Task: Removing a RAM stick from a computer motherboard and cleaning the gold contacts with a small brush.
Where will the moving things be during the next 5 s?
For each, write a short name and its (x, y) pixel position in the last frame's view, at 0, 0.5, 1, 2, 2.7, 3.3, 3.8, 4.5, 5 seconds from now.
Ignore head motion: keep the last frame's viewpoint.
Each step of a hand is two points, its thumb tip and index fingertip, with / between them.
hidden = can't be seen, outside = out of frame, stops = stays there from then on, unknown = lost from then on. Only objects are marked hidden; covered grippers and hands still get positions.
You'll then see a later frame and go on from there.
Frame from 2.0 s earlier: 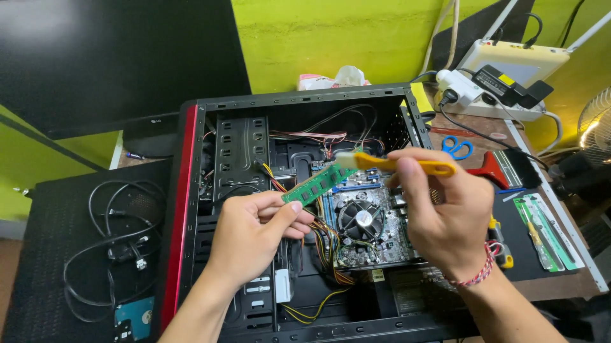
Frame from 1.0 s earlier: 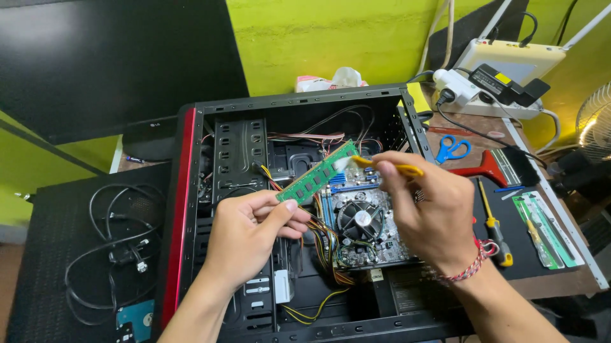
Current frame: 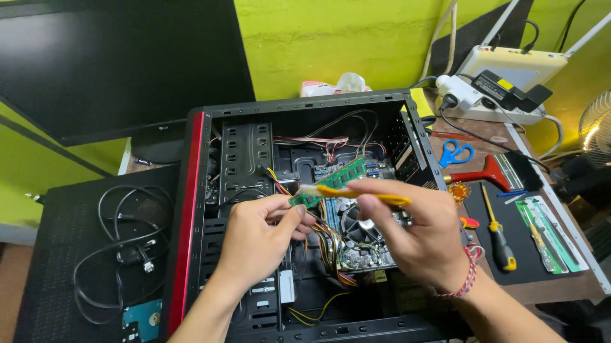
green RAM stick: (328, 184) (324, 185) (322, 183) (325, 181) (328, 187) (326, 191) (328, 180) (319, 177) (327, 180)
small yellow brush with white bristles: (354, 194) (388, 164) (387, 159) (347, 190) (354, 190) (371, 175) (368, 187) (375, 170) (360, 183)
left hand: (301, 210)/(312, 214) (298, 207)/(307, 215) (299, 205)/(308, 218) (297, 205)/(306, 217) (298, 210)/(306, 205) (300, 212)/(308, 202) (296, 202)/(308, 212) (290, 198)/(302, 209) (294, 202)/(307, 208)
right hand: (363, 200)/(351, 188) (391, 164)/(384, 155) (391, 160)/(385, 154) (360, 191)/(348, 183) (364, 185)/(355, 185) (378, 171)/(371, 172) (382, 185)/(371, 179) (384, 171)/(378, 163) (370, 185)/(360, 177)

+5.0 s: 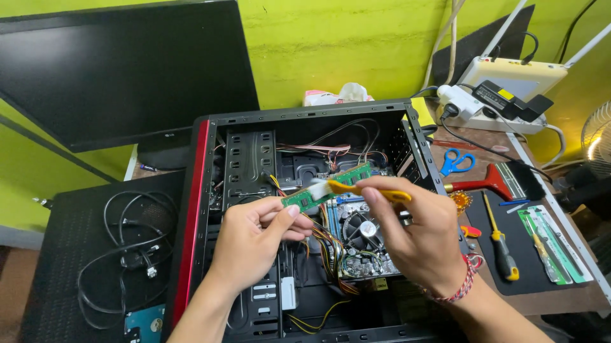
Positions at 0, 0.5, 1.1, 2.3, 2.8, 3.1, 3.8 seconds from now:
small yellow brush with white bristles: (360, 191) (348, 202) (349, 204) (365, 194) (412, 178) (382, 183) (396, 174)
right hand: (369, 192)/(360, 184) (358, 204)/(346, 197) (358, 206)/(347, 200) (379, 193)/(366, 187) (426, 174)/(417, 169) (394, 181)/(383, 177) (405, 169)/(398, 167)

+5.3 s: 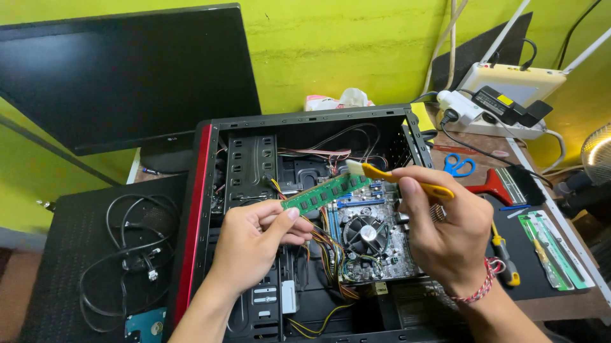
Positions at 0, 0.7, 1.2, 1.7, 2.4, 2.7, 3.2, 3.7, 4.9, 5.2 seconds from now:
green RAM stick: (327, 192) (328, 190) (330, 194) (330, 195) (332, 196) (325, 195) (328, 193) (332, 195) (323, 186) (340, 199)
small yellow brush with white bristles: (399, 179) (361, 198) (365, 201) (389, 185) (356, 203) (400, 176) (368, 191) (369, 197) (400, 194) (381, 209)
left hand: (296, 211)/(308, 223) (296, 211)/(308, 224) (298, 214)/(311, 225) (299, 213)/(308, 227) (302, 217)/(313, 226) (295, 214)/(307, 227) (296, 213)/(308, 226) (300, 215)/(311, 228) (291, 210)/(303, 210) (290, 216)/(302, 203)
right hand: (409, 182)/(397, 174) (373, 197)/(361, 190) (379, 202)/(366, 192) (403, 186)/(391, 179) (369, 204)/(354, 197) (408, 173)/(403, 169) (379, 191)/(369, 185) (379, 201)/(371, 188) (408, 178)/(396, 188) (390, 194)/(374, 180)

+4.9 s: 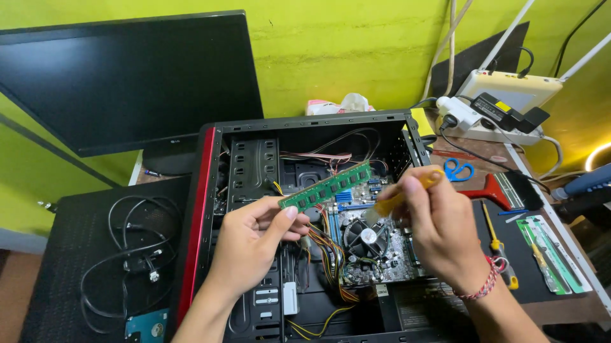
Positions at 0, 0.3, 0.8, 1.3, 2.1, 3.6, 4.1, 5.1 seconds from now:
green RAM stick: (326, 189) (342, 202) (346, 230) (355, 246) (354, 239) (331, 208) (336, 216) (358, 207)
small yellow brush with white bristles: (401, 197) (383, 212) (390, 211) (401, 212) (399, 214) (389, 223) (390, 224) (395, 216)
left hand: (294, 212)/(305, 213) (294, 218)/(305, 206) (280, 233)/(298, 214) (321, 306)/(307, 239) (286, 249)/(300, 224) (298, 224)/(300, 207) (303, 230)/(304, 210) (355, 236)/(354, 226)
right hand: (408, 182)/(397, 191) (391, 197)/(375, 184) (401, 222)/(394, 219) (410, 233)/(402, 226) (407, 222)/(400, 219) (380, 199)/(368, 194) (384, 200)/(383, 216) (381, 232)/(385, 202)

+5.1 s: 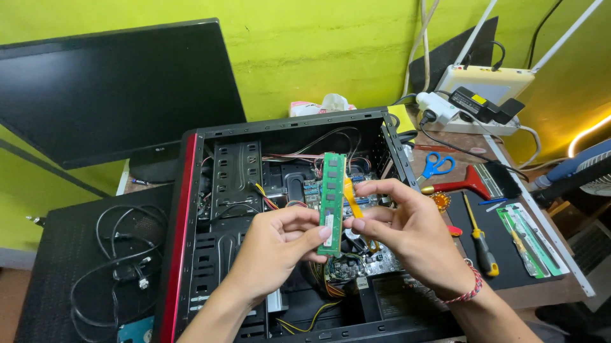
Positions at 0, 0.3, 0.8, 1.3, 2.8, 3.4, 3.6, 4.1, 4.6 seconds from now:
green RAM stick: (331, 204) (345, 202) (431, 199) (472, 210) (334, 227) (145, 284) (79, 297) (91, 320) (153, 288)
small yellow brush with white bristles: (356, 210) (381, 215) (495, 215) (518, 226) (496, 246) hidden hidden hidden hidden
left hand: (329, 232)/(330, 223) (342, 229)/(343, 216) (432, 224)/(422, 207) (478, 232)/(467, 220) (327, 250)/(324, 230) (140, 296)/(153, 280) (77, 312)/(92, 297) (96, 330)/(102, 316) (157, 316)/(141, 300)
right hand: (352, 227)/(356, 198) (375, 229)/(372, 203) (475, 218)/(471, 212) (510, 225)/(510, 218) (333, 235)/(349, 255) (141, 292)/(159, 305) (82, 305)/(93, 300) (82, 294)/(92, 287) (156, 261)/(164, 251)

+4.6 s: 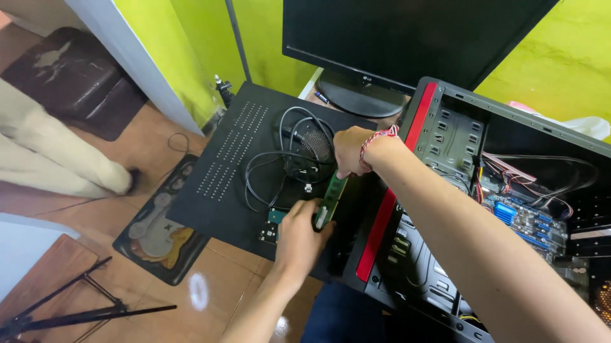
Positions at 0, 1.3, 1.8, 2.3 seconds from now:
green RAM stick: (331, 198) (333, 195) (337, 195) (357, 200)
left hand: (332, 224)/(320, 202) (335, 213)/(322, 203) (341, 212)/(326, 202) (338, 199)/(335, 191)
right hand: (340, 176)/(350, 172) (339, 182)/(343, 177) (340, 150)/(341, 147) (526, 158)/(524, 170)

